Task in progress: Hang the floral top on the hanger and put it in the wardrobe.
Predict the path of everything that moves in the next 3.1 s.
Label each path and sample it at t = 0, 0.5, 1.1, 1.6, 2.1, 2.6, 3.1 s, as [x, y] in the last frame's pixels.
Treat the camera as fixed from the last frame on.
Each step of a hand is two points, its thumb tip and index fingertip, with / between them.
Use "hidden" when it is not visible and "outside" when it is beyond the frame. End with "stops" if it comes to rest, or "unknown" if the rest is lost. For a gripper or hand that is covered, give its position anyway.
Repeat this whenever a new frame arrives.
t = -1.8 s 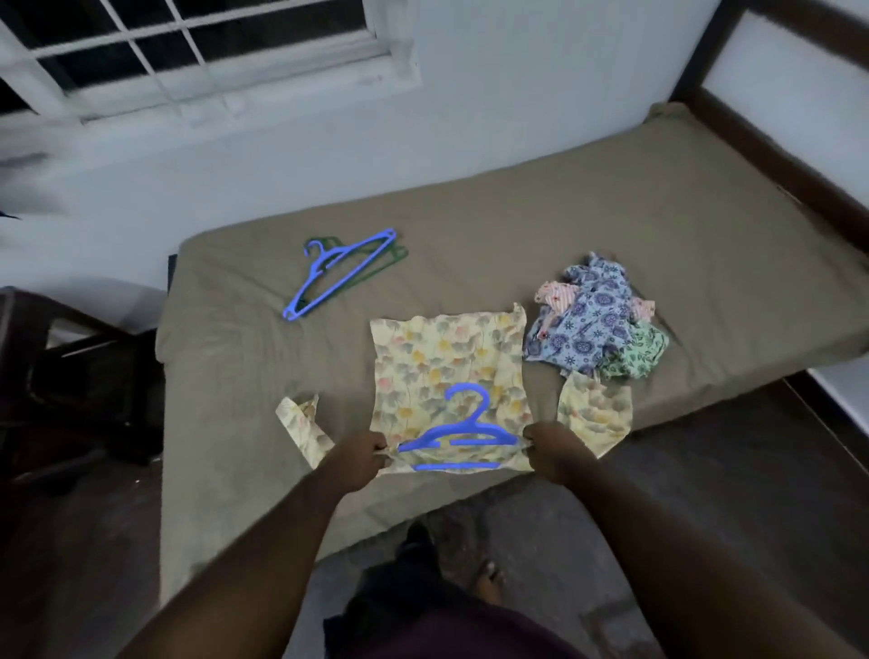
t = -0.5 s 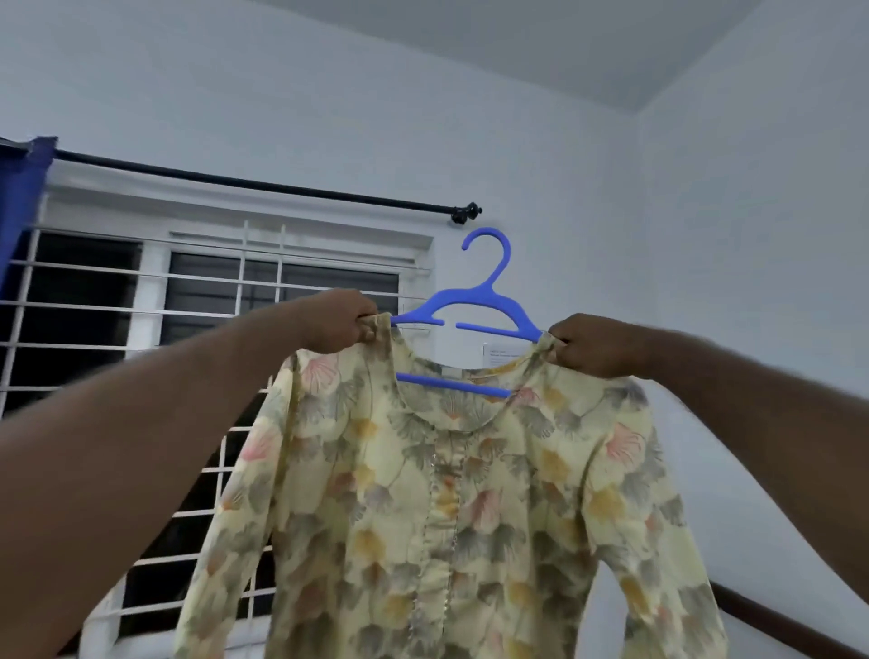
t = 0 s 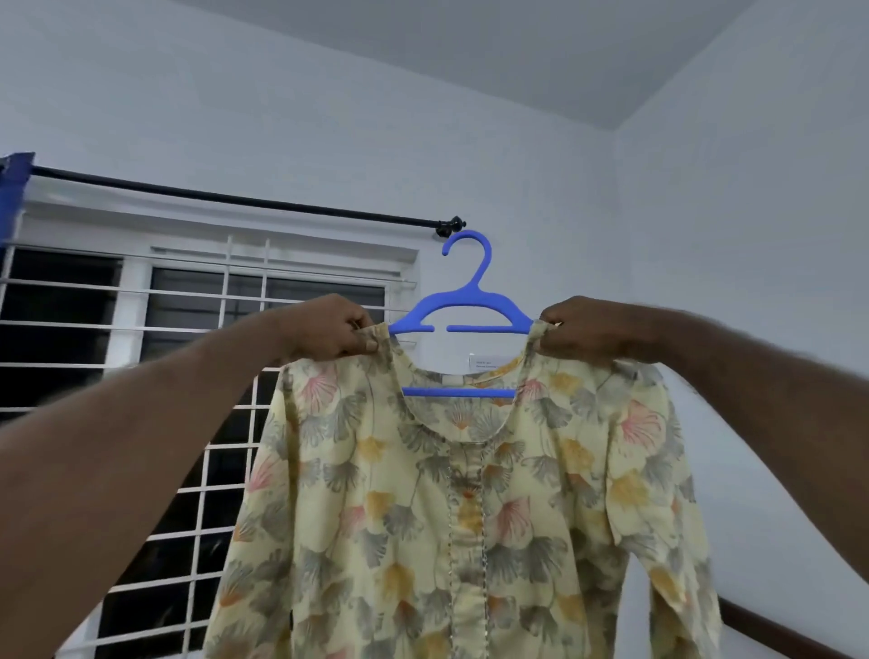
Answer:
yellow floral top: [464, 523] [471, 570] outside hidden hidden hidden hidden
blue plastic hanger: [466, 298] [480, 334] outside hidden hidden hidden hidden
left hand: [377, 349]/[373, 351] [398, 382]/[395, 384] outside unknown
right hand: [540, 343]/[544, 354] [578, 384]/[589, 388] unknown

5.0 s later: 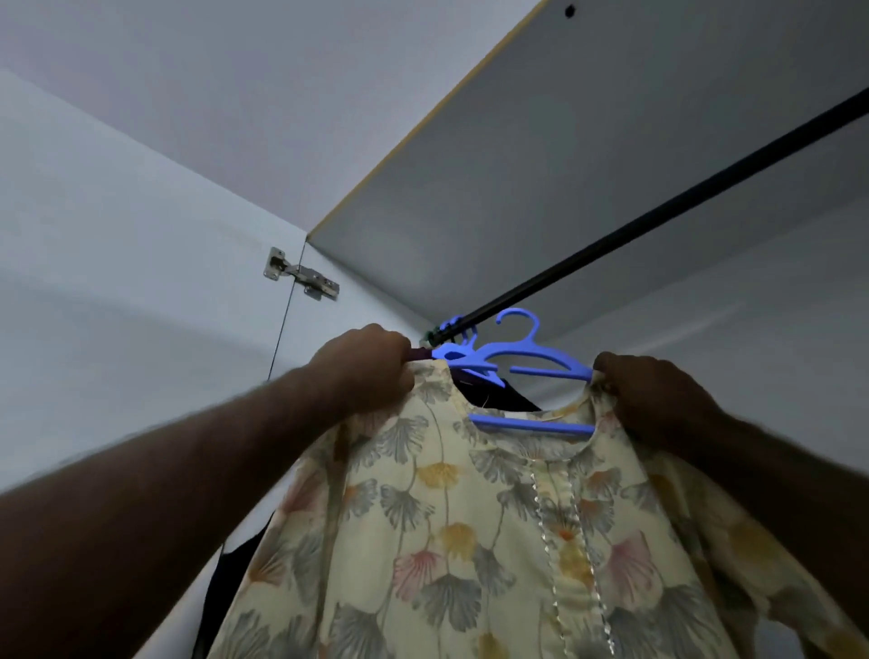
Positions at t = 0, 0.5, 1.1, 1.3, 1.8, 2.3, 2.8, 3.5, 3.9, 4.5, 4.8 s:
yellow floral top: [489, 543] [480, 523] [466, 491] [461, 489] [451, 498] [450, 501] [451, 507] [443, 512] [434, 517] [452, 557] [517, 562]
blue plastic hanger: [520, 349] [514, 376] [498, 340] [484, 336] [470, 346] [468, 348] [453, 352] [476, 343] stops
left hand: [407, 366]/[398, 366] [415, 368]/[407, 368] [414, 327]/[411, 319] [405, 325]/[399, 314] [392, 333]/[388, 326] [389, 329]/[381, 320] [387, 345]/[377, 349] [298, 363]/[283, 371] [231, 292]/[196, 305] [415, 363]/[401, 371] [422, 383]/[415, 407]
right hand: [614, 387]/[602, 381] [582, 406]/[572, 408] [547, 373]/[544, 367] [532, 370]/[528, 366] [517, 381]/[514, 377] [513, 381]/[512, 380] [471, 350]/[465, 347] [396, 371]/[378, 338] [345, 372]/[325, 346] [369, 303]/[354, 364] [430, 383]/[425, 379]

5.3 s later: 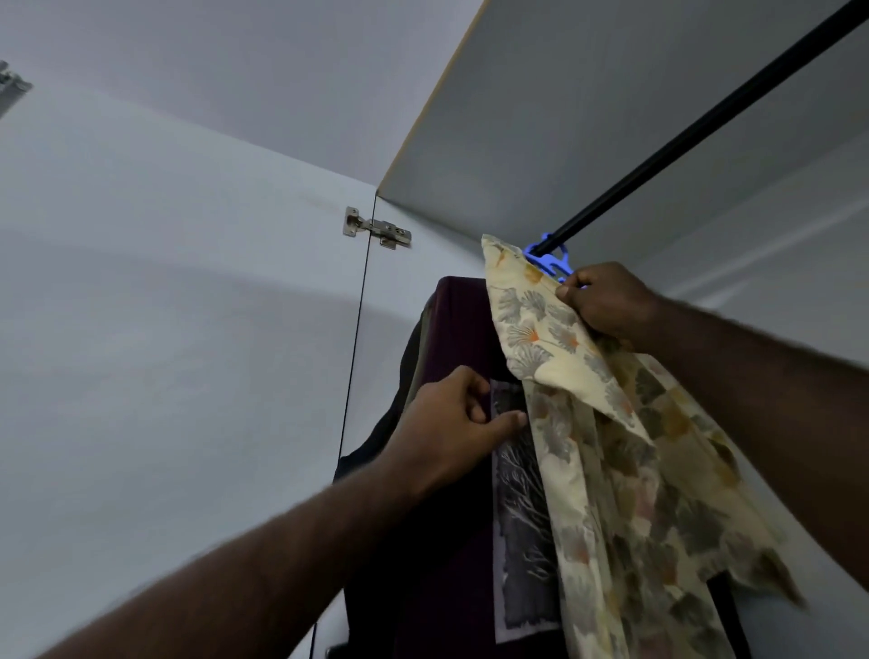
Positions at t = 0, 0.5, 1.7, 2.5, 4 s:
yellow floral top: [631, 476] [624, 459] [528, 436] [531, 515] [570, 527]
left hand: [528, 413]/[492, 396] [486, 366]/[485, 372] [421, 358]/[411, 377] [395, 382]/[395, 390] [555, 435]/[555, 386]
right hand: [556, 287]/[563, 304] [545, 287]/[553, 304] [477, 267]/[476, 279] [513, 436]/[528, 457] [635, 501]/[646, 537]

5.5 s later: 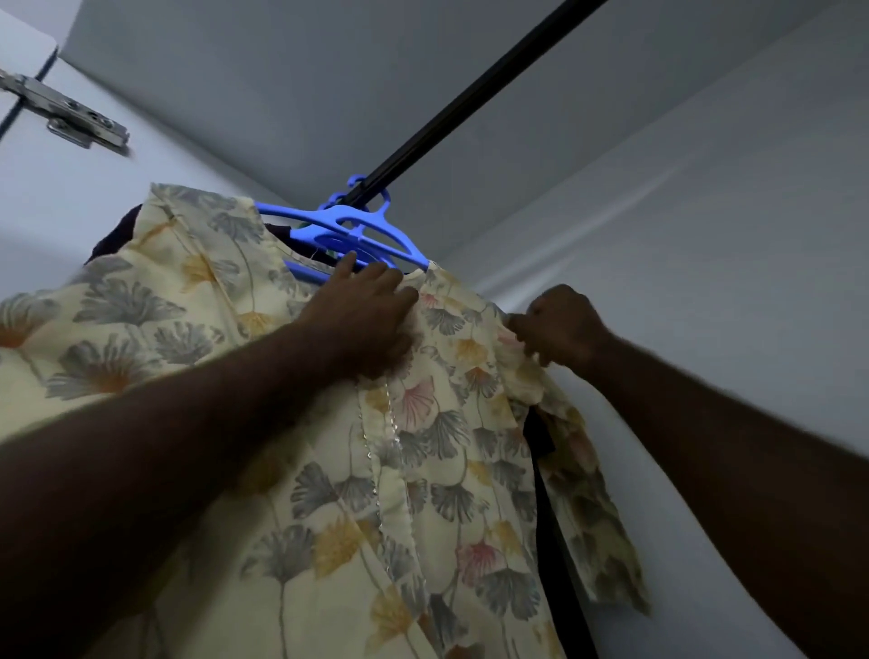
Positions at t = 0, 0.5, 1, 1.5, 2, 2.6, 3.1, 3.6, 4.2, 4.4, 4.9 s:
yellow floral top: [373, 476] [367, 478] [364, 467] [350, 476] [348, 480] [328, 455] [333, 461] [367, 472] [362, 472] [356, 475] [356, 479]
blue plastic hanger: [364, 219] [362, 221] [354, 223] [353, 222] [353, 222] [353, 222] [353, 222] [367, 223] [365, 224] [363, 224] [389, 221]
left hand: [412, 327]/[403, 294] [369, 291]/[371, 288] [365, 288]/[368, 280] [395, 332]/[379, 298] [404, 363]/[401, 338] [210, 197]/[168, 206] [247, 204]/[208, 206] [290, 206]/[265, 205] [307, 211]/[294, 203] [306, 211]/[297, 213] [397, 272]/[400, 239]
right hand: [507, 320]/[531, 346] [448, 281]/[452, 281] [439, 272]/[435, 279] [524, 336]/[533, 345] [530, 373]/[543, 380] [452, 272]/[450, 259] [446, 269]/[442, 262] [449, 273]/[446, 253] [474, 293]/[463, 280] [472, 294]/[461, 276] [535, 315]/[527, 301]

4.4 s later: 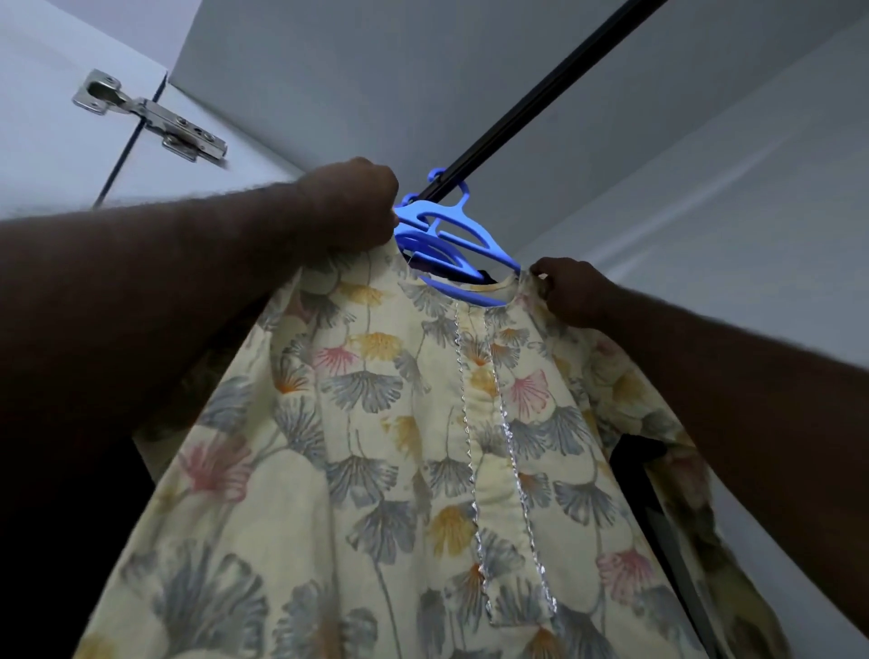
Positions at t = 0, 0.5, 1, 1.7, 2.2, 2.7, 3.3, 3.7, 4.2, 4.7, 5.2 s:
yellow floral top: [434, 476] [438, 478] [458, 487] [459, 483] [467, 480] [490, 483] [478, 488] [478, 483] [457, 475] [462, 466] [492, 473]
blue plastic hanger: [451, 215] [480, 205] stops
left hand: [386, 209]/[376, 211] [483, 264]/[481, 232] [625, 341]/[631, 319] [598, 373]/[600, 349] [642, 395]/[622, 332] [641, 310]/[651, 359] [618, 329]/[633, 351] [628, 336]/[645, 355] [615, 404]/[594, 369] [646, 331]/[662, 304] [707, 272]/[666, 311]
right hand: [548, 289]/[534, 271] [621, 309]/[609, 295] [630, 372]/[615, 369] [711, 305]/[709, 341] [667, 358]/[682, 351] [659, 359]/[639, 358] [646, 343]/[646, 342] [649, 330]/[650, 342] [755, 294]/[760, 290] [728, 309]/[741, 313] [647, 436]/[627, 381]

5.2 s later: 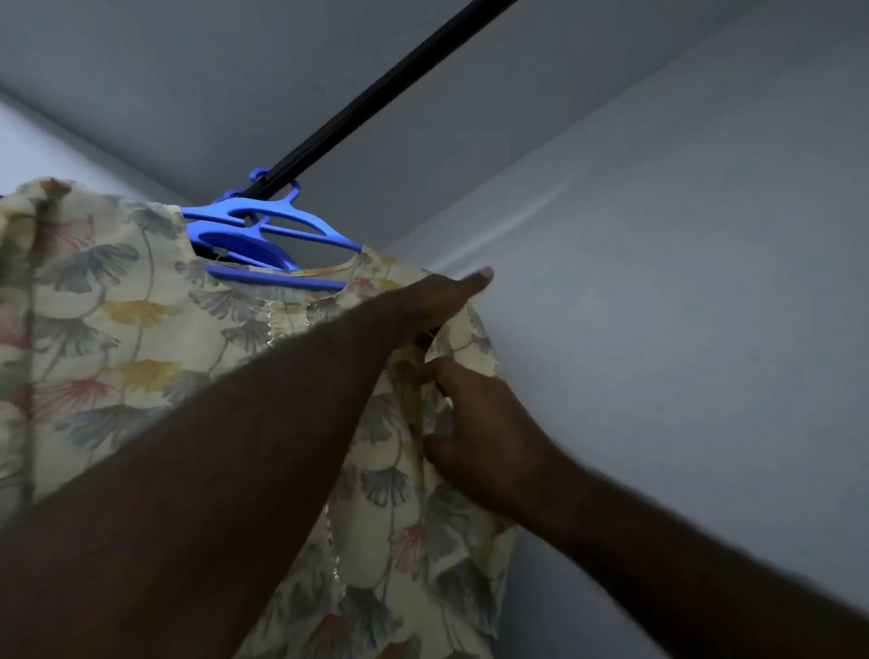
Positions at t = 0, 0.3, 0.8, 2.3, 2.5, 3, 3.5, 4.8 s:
yellow floral top: [285, 469] [262, 499] [229, 577] [217, 586] [219, 588] [231, 609] [218, 605] hidden
left hand: [491, 283]/[468, 315] [417, 352]/[449, 318] [353, 419]/[385, 379] [180, 519]/[207, 508] [135, 621]/[158, 603] unknown
right hand: [414, 425]/[406, 377] [522, 405]/[499, 391] [521, 411]/[473, 411] [455, 630]/[474, 657] outside outside outside unknown

